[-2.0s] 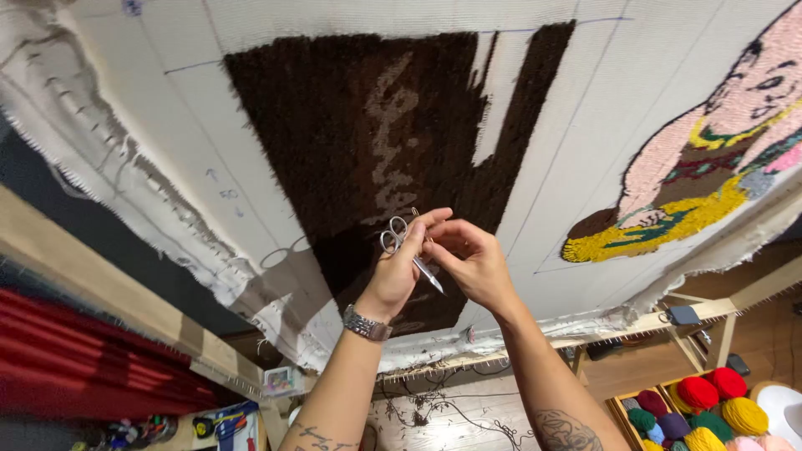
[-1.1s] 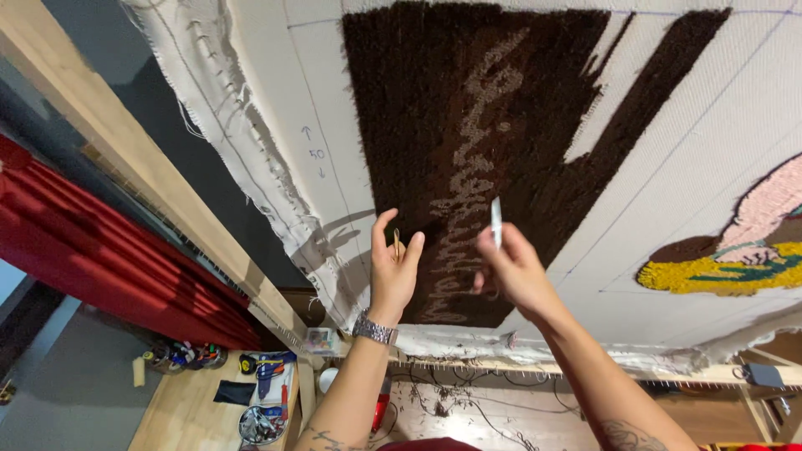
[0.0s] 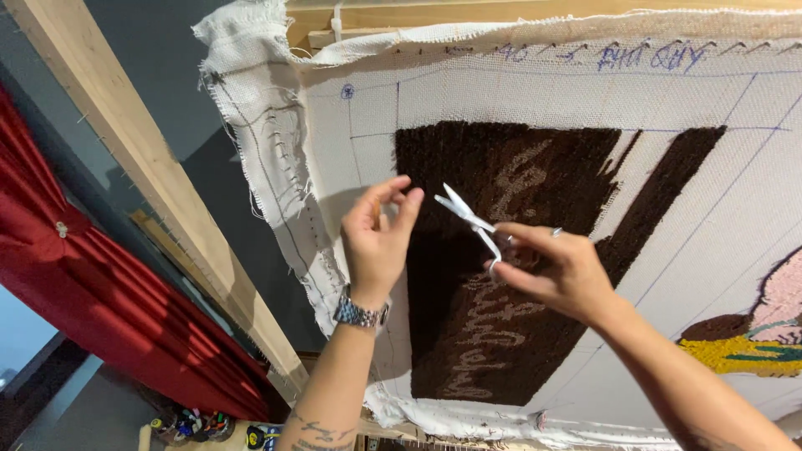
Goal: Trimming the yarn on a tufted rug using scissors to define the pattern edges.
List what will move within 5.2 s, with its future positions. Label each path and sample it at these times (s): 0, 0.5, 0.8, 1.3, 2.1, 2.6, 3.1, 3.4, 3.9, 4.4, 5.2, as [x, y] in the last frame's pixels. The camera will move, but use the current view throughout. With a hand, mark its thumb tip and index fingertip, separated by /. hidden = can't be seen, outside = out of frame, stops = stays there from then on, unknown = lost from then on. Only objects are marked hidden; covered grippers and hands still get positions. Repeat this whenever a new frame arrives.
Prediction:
silver scissors: [480, 224] [500, 171] [485, 169] [469, 163] [462, 164] [466, 164] [453, 157] [460, 159] [456, 156] [459, 159] [450, 156]
small orange-handled yarn threader: [382, 213] [372, 147] [368, 150] [378, 152] [378, 152] [378, 148] [376, 146] [374, 144] stops
left hand: [419, 193]/[411, 181] [405, 128]/[397, 124] [403, 137]/[394, 118] [400, 141]/[401, 130] [404, 149]/[400, 118] [404, 148]/[401, 117] [403, 147]/[399, 113] [402, 146]/[399, 113] stops
right hand: [500, 267]/[497, 229] [526, 203]/[518, 183] [512, 198]/[503, 181] [503, 191]/[491, 171] [496, 192]/[486, 175] [494, 194]/[488, 172] [481, 186]/[471, 167] [488, 180]/[478, 172] [482, 177]/[474, 161] [487, 179]/[476, 159] [481, 178]/[465, 161]

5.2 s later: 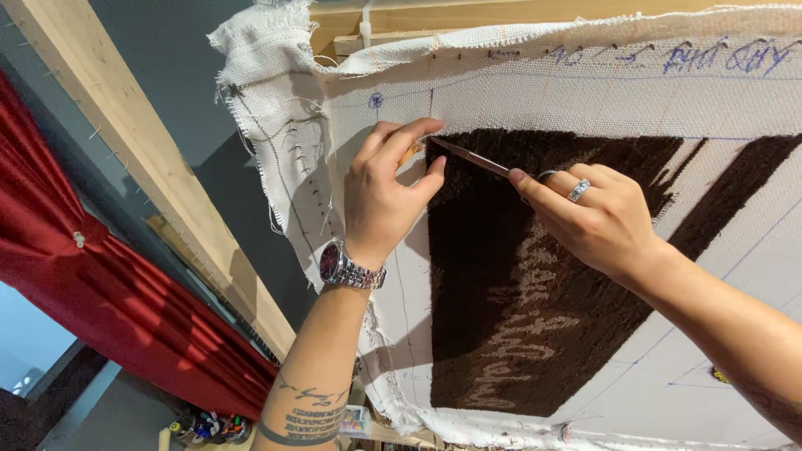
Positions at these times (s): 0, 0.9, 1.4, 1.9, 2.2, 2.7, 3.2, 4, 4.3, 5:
silver scissors: [496, 169] [522, 191] [534, 174] [528, 171] [521, 169] [527, 173] [519, 165] [537, 185] [528, 182] [522, 179]
small orange-handled yarn threader: [409, 153] [409, 163] [435, 150] [422, 155] [420, 154] [419, 154] [419, 157] [410, 154] [413, 168] [409, 157]
left hand: [436, 160]/[440, 127] [449, 171]/[442, 130] [436, 153]/[469, 110] [428, 154]/[471, 110] [424, 151]/[471, 107] [418, 154]/[470, 113] [419, 156]/[469, 114] [442, 140]/[441, 139] [434, 144]/[459, 116] [427, 136]/[451, 111]
right hand: [532, 194]/[514, 175] [558, 211]/[550, 192] [564, 198]/[557, 180] [560, 192]/[548, 186] [550, 197]/[546, 179] [558, 198]/[554, 176] [549, 183]/[538, 171] [567, 211]/[565, 189] [557, 204]/[552, 188] [552, 204]/[547, 188]

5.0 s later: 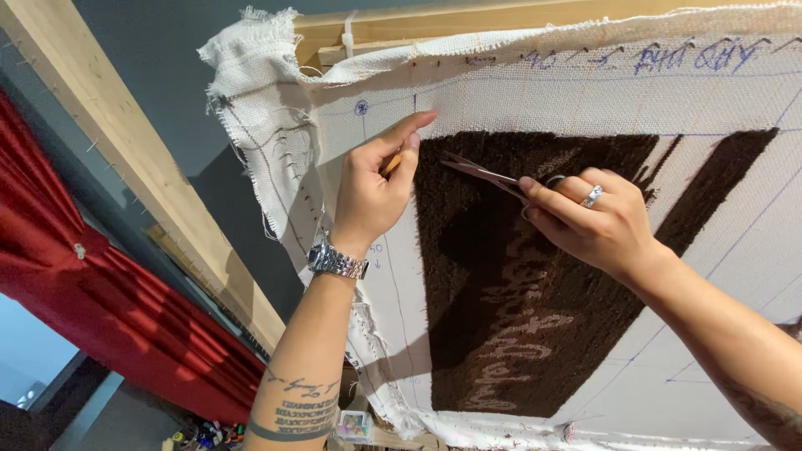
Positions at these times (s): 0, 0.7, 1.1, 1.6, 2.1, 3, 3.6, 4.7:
silver scissors: [504, 182] [499, 178] [495, 180] [497, 182] [491, 179] [481, 179] stops
right hand: [534, 205]/[528, 190] [528, 199]/[520, 191] [526, 199]/[518, 186] [527, 199]/[520, 179] [523, 192]/[512, 177] [514, 197]/[498, 178] [515, 196]/[495, 177] [507, 196]/[495, 173]

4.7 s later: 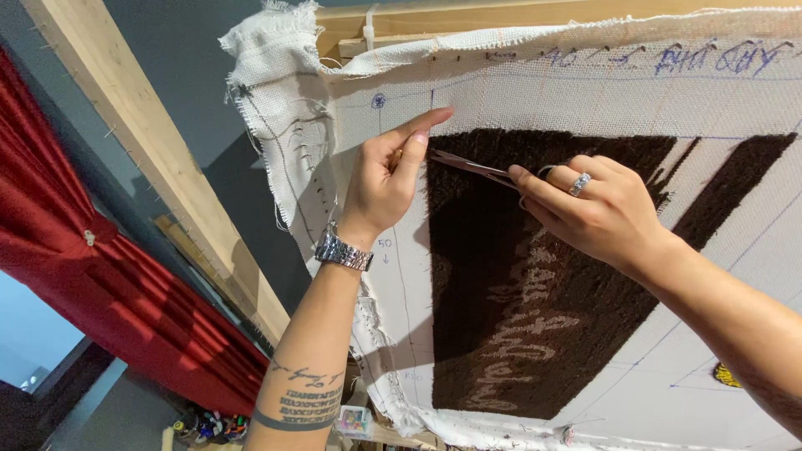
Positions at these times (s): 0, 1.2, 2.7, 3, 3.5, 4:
silver scissors: [496, 174] [529, 197] [541, 191] [546, 187] [536, 187] [537, 191]
small orange-handled yarn threader: [396, 157] [408, 194] [438, 189] [432, 192] [422, 197] [423, 201]
left hand: [422, 137]/[449, 114] [438, 164]/[436, 151] [468, 176]/[467, 143] [472, 175]/[471, 161] [446, 162]/[461, 147] [450, 172]/[466, 163]
right hand: [523, 193]/[512, 170] [567, 219]/[557, 191] [573, 210]/[564, 185] [577, 208]/[573, 181] [564, 206]/[558, 182] [566, 208]/[561, 184]

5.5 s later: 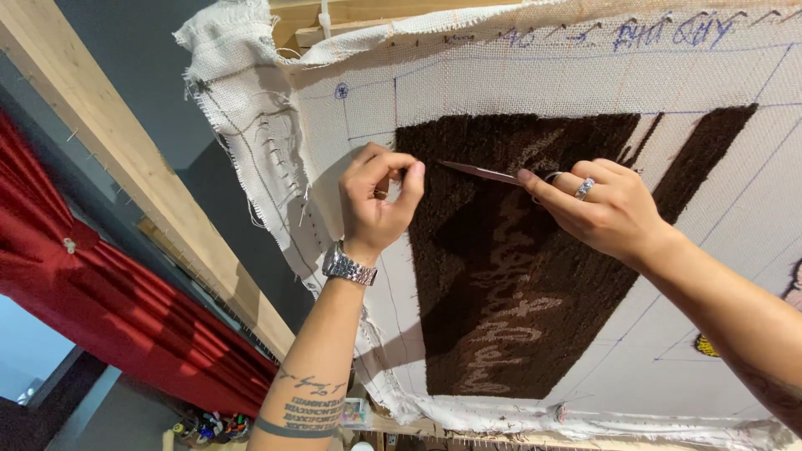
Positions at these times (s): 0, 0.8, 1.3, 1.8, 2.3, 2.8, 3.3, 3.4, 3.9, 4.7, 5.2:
silver scissors: [504, 177] [499, 175] [492, 173] [495, 177] [492, 178] [496, 179] [490, 176] [491, 178] [513, 187] [553, 192] [550, 167]
small orange-handled yarn threader: [381, 192] [375, 187] [376, 187] [387, 190] [371, 189] [375, 190] [378, 189] [379, 191] [372, 188] [465, 184] [461, 145]
left hand: [419, 163]/[418, 171] [401, 153]/[411, 173] [405, 158]/[418, 169] [425, 169]/[420, 146] [392, 156]/[406, 174] [405, 166]/[415, 155] [416, 167]/[413, 148] [420, 168]/[415, 145] [401, 162]/[406, 191] [449, 175]/[506, 118] [465, 145]/[510, 104]
right hand: [542, 191]/[524, 174] [527, 190]/[519, 168] [524, 191]/[515, 174] [531, 192]/[518, 179] [524, 192]/[513, 176] [524, 194]/[519, 178] [522, 187]/[508, 180] [526, 189]/[511, 181] [532, 207]/[538, 186] [569, 225]/[572, 198] [576, 199]/[570, 175]

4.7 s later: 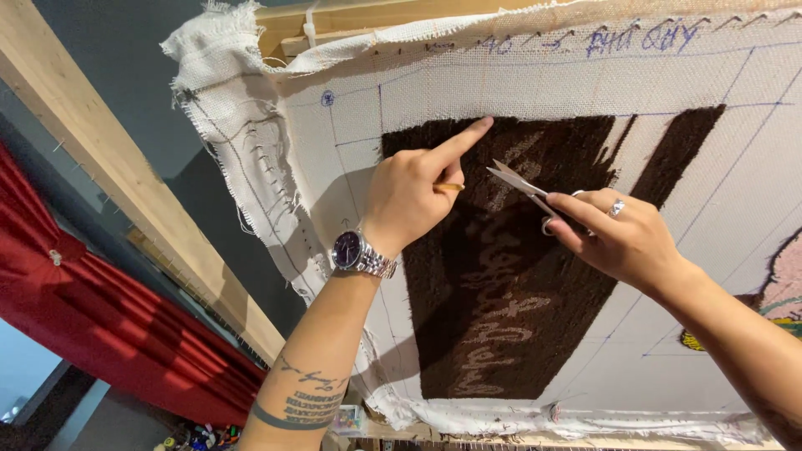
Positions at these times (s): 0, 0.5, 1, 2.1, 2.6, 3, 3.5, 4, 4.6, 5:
silver scissors: [534, 193] [530, 168] [535, 173] [525, 166] [520, 161] [535, 155] [532, 160] [529, 154] [525, 155] [515, 155]
small orange-handled yarn threader: [449, 187] [443, 149] [440, 153] [434, 142] [433, 142] [437, 142] [432, 140] stops
left hand: [433, 178]/[486, 122] [447, 149]/[489, 108] [447, 153]/[490, 111] [447, 149]/[488, 112] [445, 151]/[482, 112] [451, 145]/[485, 109] [445, 143]/[478, 103] [437, 144]/[473, 97] [439, 145]/[481, 95] [440, 144]/[481, 95]
right hand: [550, 224]/[552, 198] [556, 199]/[549, 176] [559, 206]/[554, 180] [556, 195]/[545, 174] [560, 187]/[543, 175] [564, 187]/[556, 166] [560, 191]/[552, 167] [567, 183]/[551, 165] [556, 184]/[538, 166] [546, 182]/[529, 167]

